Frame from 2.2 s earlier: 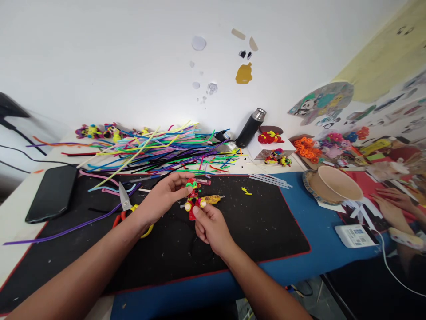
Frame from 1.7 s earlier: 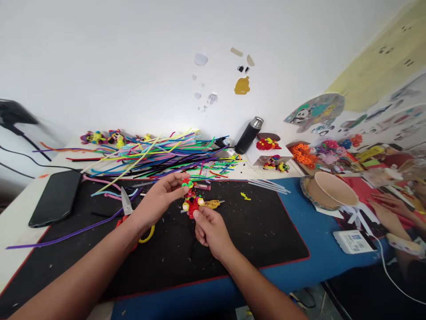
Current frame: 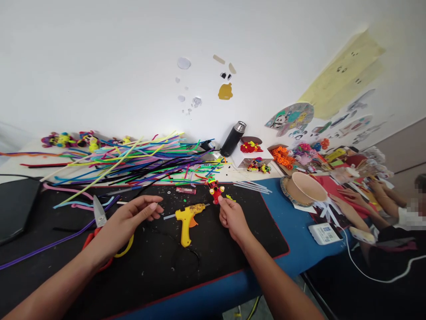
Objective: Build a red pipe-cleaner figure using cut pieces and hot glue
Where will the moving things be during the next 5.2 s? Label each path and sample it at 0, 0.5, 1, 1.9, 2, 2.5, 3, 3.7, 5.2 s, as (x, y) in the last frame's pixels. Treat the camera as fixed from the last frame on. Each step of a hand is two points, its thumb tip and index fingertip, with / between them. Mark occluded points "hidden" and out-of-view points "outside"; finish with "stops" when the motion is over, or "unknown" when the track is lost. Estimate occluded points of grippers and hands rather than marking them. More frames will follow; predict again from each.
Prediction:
red pipe-cleaner figure: (215, 190) (207, 193) (226, 198) (220, 206) (213, 208) (188, 223) stops
yellow hot glue gun: (187, 218) (187, 218) (187, 217) (180, 196) (178, 197) (175, 208) (177, 214) (186, 221) (171, 213)
left hand: (160, 203)/(163, 201) (165, 216)/(167, 207) (177, 218)/(185, 213) (176, 204)/(171, 199) (173, 204)/(169, 198) (170, 213)/(167, 205) (169, 221)/(169, 211) (177, 228)/(177, 218) (172, 223)/(170, 228)
right hand: (219, 195)/(219, 206) (213, 200)/(213, 212) (230, 207)/(221, 215) (222, 216)/(220, 227) (215, 218)/(216, 230) (192, 229)/(195, 240) (207, 217)/(205, 221) (206, 206)/(207, 209) (202, 201)/(198, 204)

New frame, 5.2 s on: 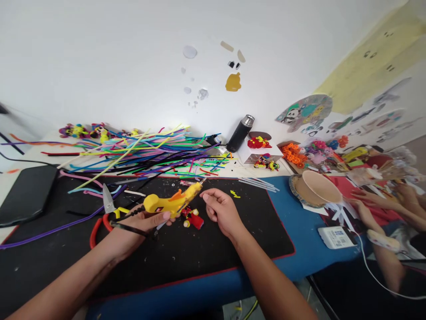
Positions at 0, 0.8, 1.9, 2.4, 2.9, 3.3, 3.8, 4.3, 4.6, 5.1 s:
yellow hot glue gun: (172, 204) (170, 200) (154, 199) (149, 191) (169, 185) (209, 183) (223, 187) (218, 189) stops
left hand: (174, 214)/(172, 219) (170, 211)/(172, 212) (160, 214)/(161, 215) (158, 207)/(156, 206) (170, 195)/(169, 186) (199, 185)/(202, 181) (212, 188)/(214, 184) (203, 188)/(205, 181) (181, 207)/(189, 201) (179, 209)/(188, 204)
right hand: (204, 195)/(201, 198) (191, 197)/(194, 199) (216, 176)/(222, 182) (209, 188)/(211, 191) (217, 198)/(216, 202) (225, 196)/(223, 201) (238, 195)/(235, 199) (237, 194)/(235, 199) (234, 194)/(232, 198) (226, 203)/(217, 208)

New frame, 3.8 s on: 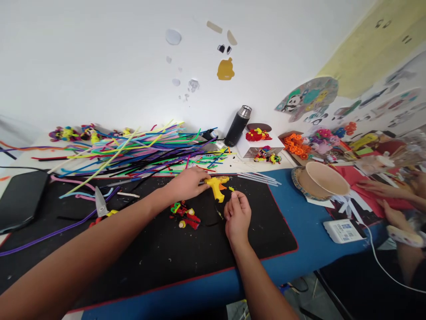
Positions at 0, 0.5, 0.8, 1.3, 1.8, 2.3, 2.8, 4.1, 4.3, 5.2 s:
red pipe-cleaner figure: (185, 216) (185, 216) (185, 216) (185, 215) (186, 216) (188, 207) (184, 193) (150, 191) (157, 195) (169, 197)
left hand: (208, 185)/(210, 181) (198, 187)/(200, 179) (176, 207)/(184, 200) (174, 209)/(184, 203) (177, 210)/(185, 202) (183, 200)/(189, 194) (181, 187)/(183, 181) (144, 182)/(150, 176) (152, 187)/(156, 182) (168, 186)/(169, 182)
right hand: (235, 192)/(232, 196) (234, 191)/(232, 196) (231, 191)/(230, 196) (222, 202)/(213, 207) (207, 220)/(207, 234) (213, 219)/(207, 234) (205, 225)/(200, 239) (189, 183)/(187, 191) (192, 183)/(190, 190) (188, 190)/(186, 196)

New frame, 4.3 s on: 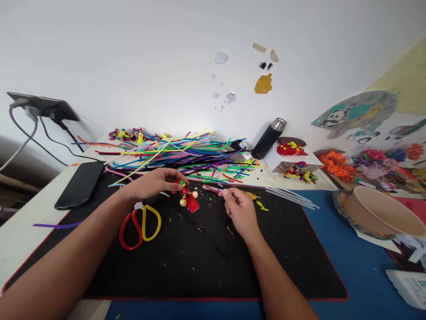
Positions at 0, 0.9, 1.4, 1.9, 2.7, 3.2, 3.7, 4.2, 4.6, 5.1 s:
red pipe-cleaner figure: (188, 196) (197, 200) stops
left hand: (185, 188)/(187, 184) (197, 189)/(197, 186) (196, 186)/(196, 185) (194, 185)/(196, 185) (191, 178)/(185, 183) (189, 176)/(187, 185) (189, 178)/(189, 182) (192, 177)/(189, 181) (191, 174)/(190, 175) (197, 176)/(196, 178)
right hand: (224, 190)/(219, 197) (219, 196)/(215, 202) (219, 196)/(215, 203) (221, 194)/(217, 200) (229, 192)/(231, 211) (233, 190)/(233, 211) (232, 169)/(232, 188) (235, 175)/(233, 191) (238, 175)/(235, 190) (233, 177)/(221, 184)

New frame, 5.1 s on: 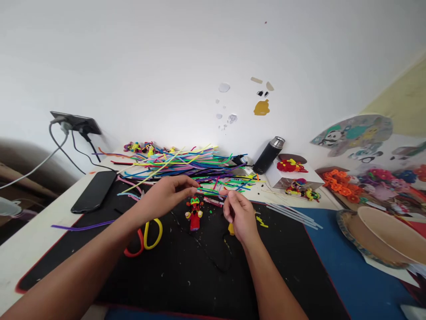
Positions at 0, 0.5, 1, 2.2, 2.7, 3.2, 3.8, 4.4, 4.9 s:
yellow pipe cleaner: hidden hidden hidden (186, 159) (188, 154) (192, 142) (222, 189) (224, 195) hidden
left hand: (198, 188)/(197, 190) (220, 191)/(212, 203) (221, 192)/(215, 200) (187, 163)/(187, 161) (188, 159)/(188, 161) (193, 144)/(192, 146) (214, 188)/(210, 190) (207, 191)/(203, 193) (186, 172)/(188, 173)
right hand: (230, 190)/(220, 196) (226, 194)/(212, 195) (224, 196)/(211, 192) (232, 191)/(219, 197) stops

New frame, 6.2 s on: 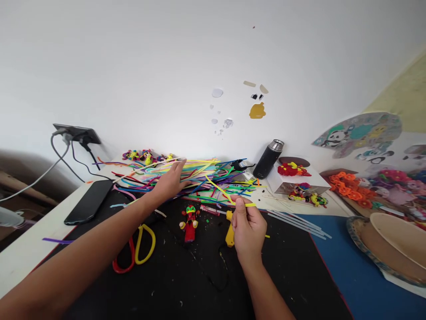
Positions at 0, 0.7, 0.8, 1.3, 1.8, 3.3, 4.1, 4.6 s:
yellow pipe cleaner: (226, 196) (226, 194) (225, 190) hidden hidden (218, 201) (230, 203) (237, 203)
left hand: (189, 180)/(188, 163) (183, 170)/(188, 168) (183, 168)/(188, 165) (190, 179)/(191, 179) (181, 176)/(186, 172) (188, 183)/(195, 183) (192, 180)/(193, 173) (225, 197)/(225, 204)

